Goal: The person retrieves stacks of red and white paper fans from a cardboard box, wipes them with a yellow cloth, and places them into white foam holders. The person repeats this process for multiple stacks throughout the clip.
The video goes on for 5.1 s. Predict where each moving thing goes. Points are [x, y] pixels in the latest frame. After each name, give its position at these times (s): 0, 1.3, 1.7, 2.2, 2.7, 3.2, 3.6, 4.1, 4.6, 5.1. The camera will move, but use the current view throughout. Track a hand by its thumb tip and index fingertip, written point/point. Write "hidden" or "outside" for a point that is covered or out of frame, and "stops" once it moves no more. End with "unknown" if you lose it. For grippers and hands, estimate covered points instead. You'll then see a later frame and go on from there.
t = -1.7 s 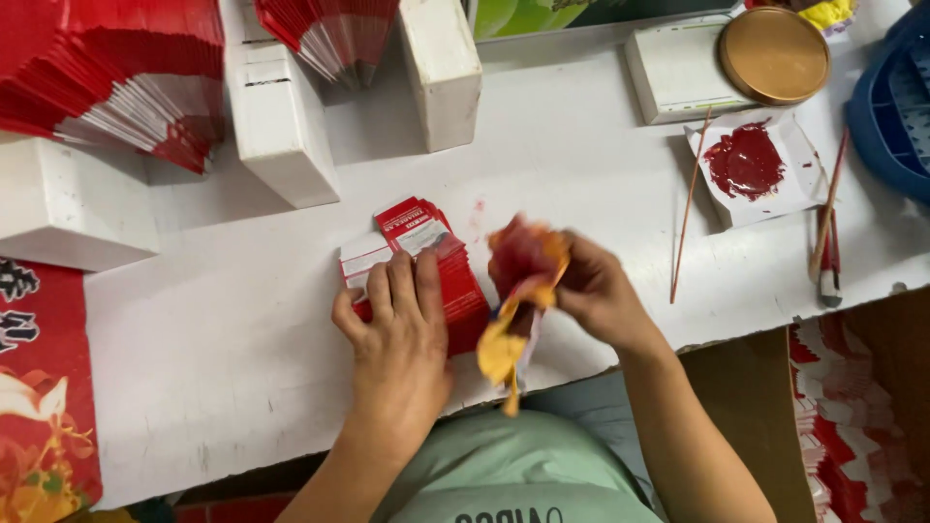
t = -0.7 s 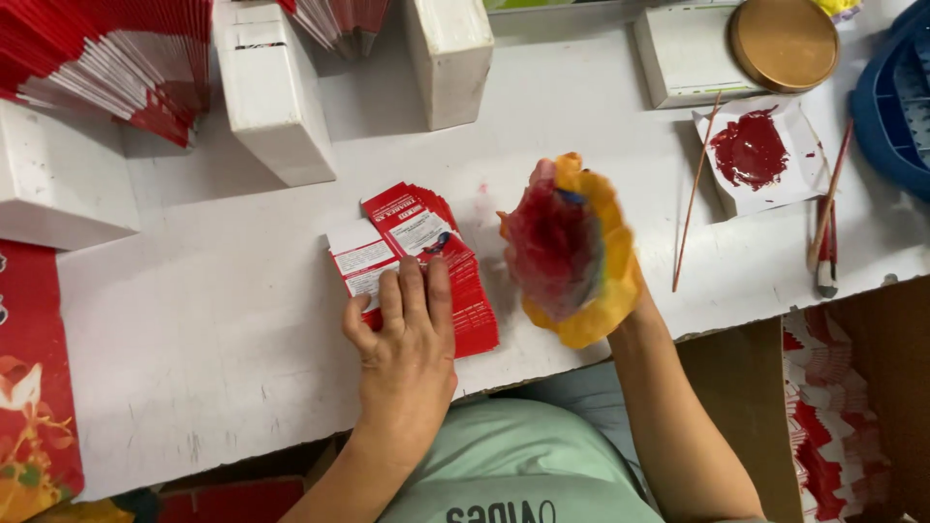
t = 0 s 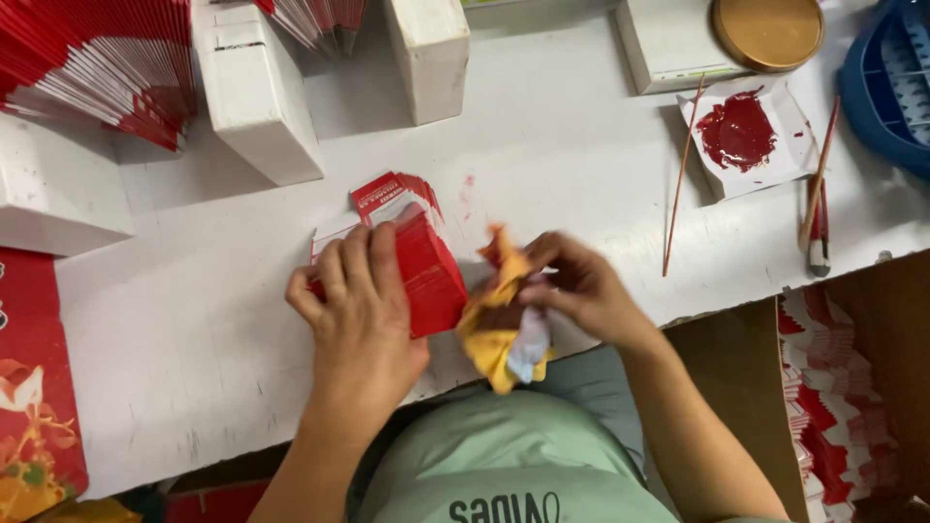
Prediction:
stack of red and white folded paper cartons: [400, 261] [433, 266] [423, 307] [396, 295] [358, 271] [391, 298] [389, 297] [378, 306] [373, 293] [378, 284]
red-stained yellow cloth: [506, 312] [581, 185] [581, 185] [581, 185] [573, 192] [437, 220] [458, 231] [437, 231] [468, 296] [470, 285]
left hand: [404, 323]/[387, 229] [328, 381]/[342, 230] [412, 459]/[333, 237] [417, 365]/[324, 227] [399, 343]/[281, 227] [432, 338]/[390, 279] [430, 335]/[425, 306] [432, 333]/[411, 310] [432, 333]/[400, 300] [432, 325]/[368, 286]
right hand: [532, 295]/[538, 274] [458, 323]/[466, 256] [417, 360]/[417, 257] [465, 316]/[463, 209] [623, 178]/[629, 178] [455, 262]/[452, 234] [457, 264]/[461, 256] [430, 279]/[439, 271] [458, 294]/[462, 287] [461, 300]/[469, 291]

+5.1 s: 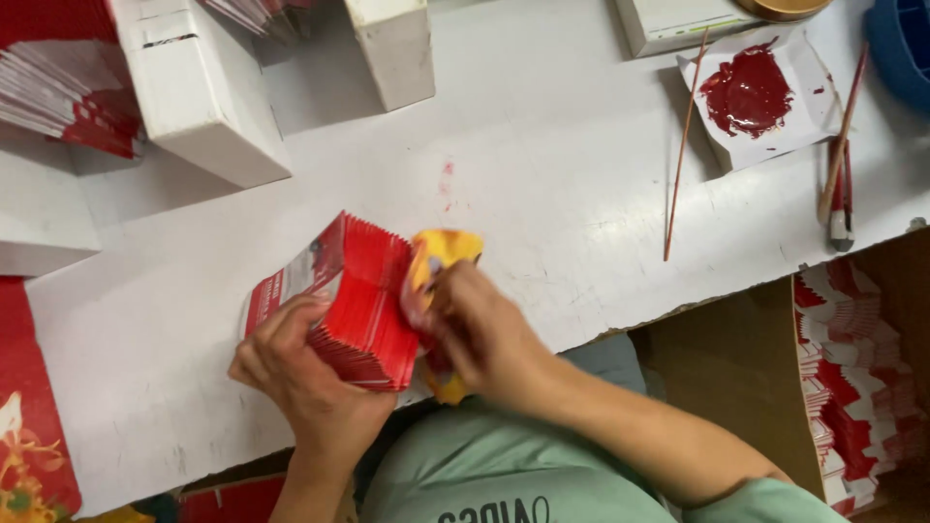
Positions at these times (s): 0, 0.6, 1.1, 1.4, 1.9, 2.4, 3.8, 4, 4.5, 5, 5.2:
stack of red and white folded paper cartons: [346, 302] [353, 291] [341, 311] [342, 305] [393, 342] [387, 328] [417, 326] [424, 312] [411, 301] [446, 342] [463, 420]
red-stained yellow cloth: [440, 302] [455, 266] [419, 267] [422, 284] [420, 263] [396, 230] [566, 208] stops
left hand: [410, 339]/[330, 308] [423, 339]/[289, 289] [434, 359]/[284, 290] [437, 345]/[293, 278] [471, 366]/[359, 307] [467, 373]/[384, 308] [499, 404]/[448, 228] [477, 391]/[389, 220] [332, 284]/[359, 269] [449, 438]/[430, 243] [399, 483]/[477, 286]
right hand: [439, 312]/[446, 303] [456, 278]/[458, 257] [449, 333]/[447, 323] [448, 335]/[451, 329] [452, 307]/[449, 296] [432, 278]/[433, 266] [451, 378]/[447, 232] [446, 364]/[439, 237] [434, 356]/[432, 240] [436, 459]/[485, 259] outside/[526, 285]

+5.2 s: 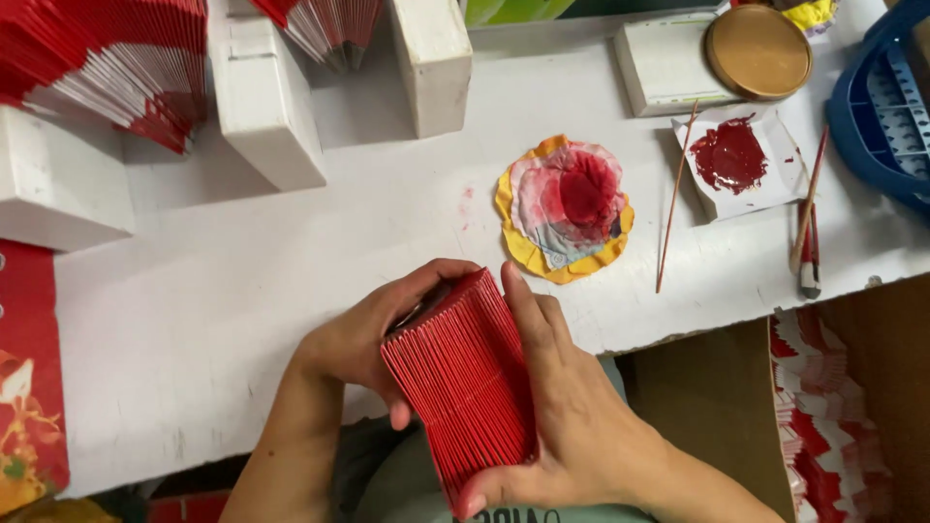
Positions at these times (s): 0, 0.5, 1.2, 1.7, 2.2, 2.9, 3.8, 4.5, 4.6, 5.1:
stack of red and white folded paper cartons: [465, 381] [468, 423] [460, 415] [476, 431] [460, 450] [486, 432] [501, 430] [497, 423] [495, 436] [500, 434]
red-stained yellow cloth: [564, 208] [564, 208] [549, 198] [453, 342] [430, 361] [486, 357] [466, 352] [552, 351] [494, 347] [523, 365]
left hand: [404, 430]/[481, 273] [380, 431]/[523, 305] [368, 435]/[520, 335] [402, 425]/[500, 355] [394, 442]/[510, 355] [423, 429]/[515, 379] [467, 404]/[471, 321] [429, 441]/[541, 351] [426, 437]/[543, 340] [429, 461]/[534, 378]
right hand: [468, 515]/[528, 265] outside/[504, 348] [595, 168]/[613, 158] [473, 346]/[471, 324] [448, 380]/[449, 331] [430, 347]/[456, 335] [435, 339]/[459, 329] [557, 361]/[520, 311] [513, 371]/[468, 307] [543, 388]/[504, 340]

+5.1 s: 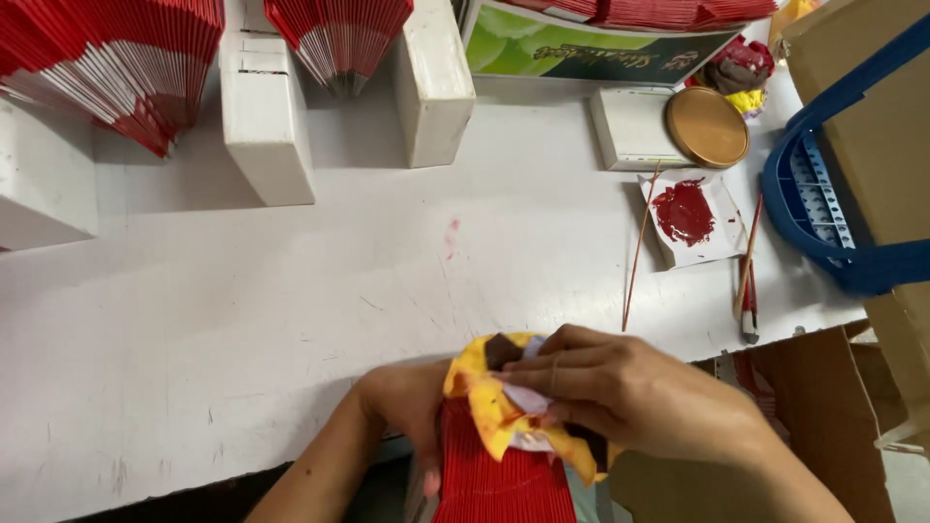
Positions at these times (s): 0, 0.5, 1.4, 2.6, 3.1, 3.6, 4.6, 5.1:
stack of red and white folded paper cartons: [497, 472] [503, 464] [463, 356] [429, 325] [462, 322] [463, 331] [431, 304] [426, 295]
red-stained yellow cloth: [520, 400] [543, 387] [572, 246] [572, 246] [572, 246] [572, 246] [473, 283] [469, 281]
left hand: [424, 502]/[530, 414] [433, 488]/[544, 390] [502, 432]/[472, 285] [462, 377]/[446, 260] [409, 392]/[472, 231] [414, 392]/[486, 248] [457, 343]/[448, 268] [457, 349]/[450, 263]
right hand: [544, 425]/[506, 374] [566, 406]/[531, 350] [488, 447]/[534, 259] [432, 380]/[458, 276] [465, 478]/[532, 273] [454, 450]/[520, 297] [478, 270]/[491, 255] [481, 252]/[483, 239]

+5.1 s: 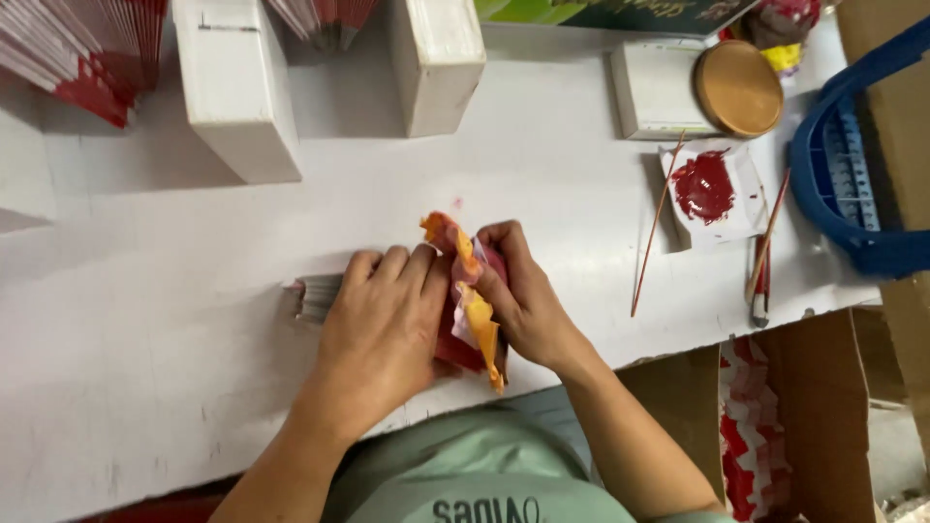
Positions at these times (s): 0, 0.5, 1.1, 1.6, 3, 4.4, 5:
stack of red and white folded paper cartons: [421, 312] [424, 317] [420, 320] [422, 307] [514, 380] [459, 407] [467, 485]
red-stained yellow cloth: [468, 295] [490, 288] [485, 335] [464, 287] [578, 258] [578, 258] [622, 257]
left hand: [454, 368]/[448, 279] [454, 366]/[445, 273] [453, 361]/[449, 264] [464, 346]/[439, 280] [475, 436]/[476, 280] [429, 445]/[433, 341] [461, 445]/[509, 379]
right hand: [481, 265]/[484, 247] [494, 271]/[500, 245] [511, 338]/[517, 312] [482, 277]/[475, 250] [513, 486]/[683, 340] [479, 415]/[504, 320] [629, 232]/[607, 208]

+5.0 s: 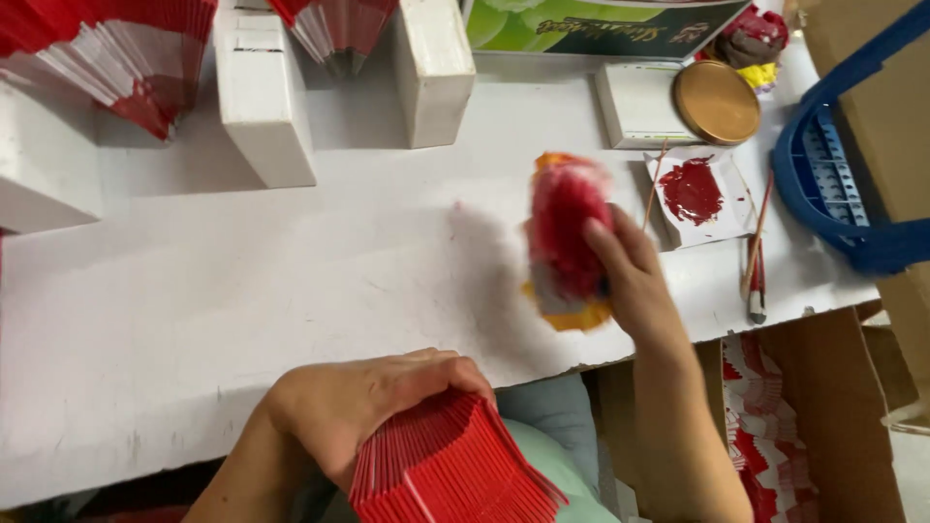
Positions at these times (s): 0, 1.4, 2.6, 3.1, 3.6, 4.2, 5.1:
stack of red and white folded paper cartons: [453, 468] [449, 482] [489, 458] [433, 352] [457, 235] [396, 106] [314, 88]
red-stained yellow cloth: [570, 240] [510, 336] [507, 275] stops
left hand: [448, 433]/[490, 367] [402, 515]/[483, 413] [428, 517]/[511, 372] [461, 442]/[472, 294] [345, 308]/[305, 242] [340, 305]/[312, 263] [356, 350]/[357, 330]
right hand: [587, 230]/[570, 214] [522, 354]/[520, 351] [587, 430]/[560, 299] [433, 422]/[490, 287] [487, 270]/[523, 113] [360, 80]/[385, 46] [683, 396]/[756, 381]

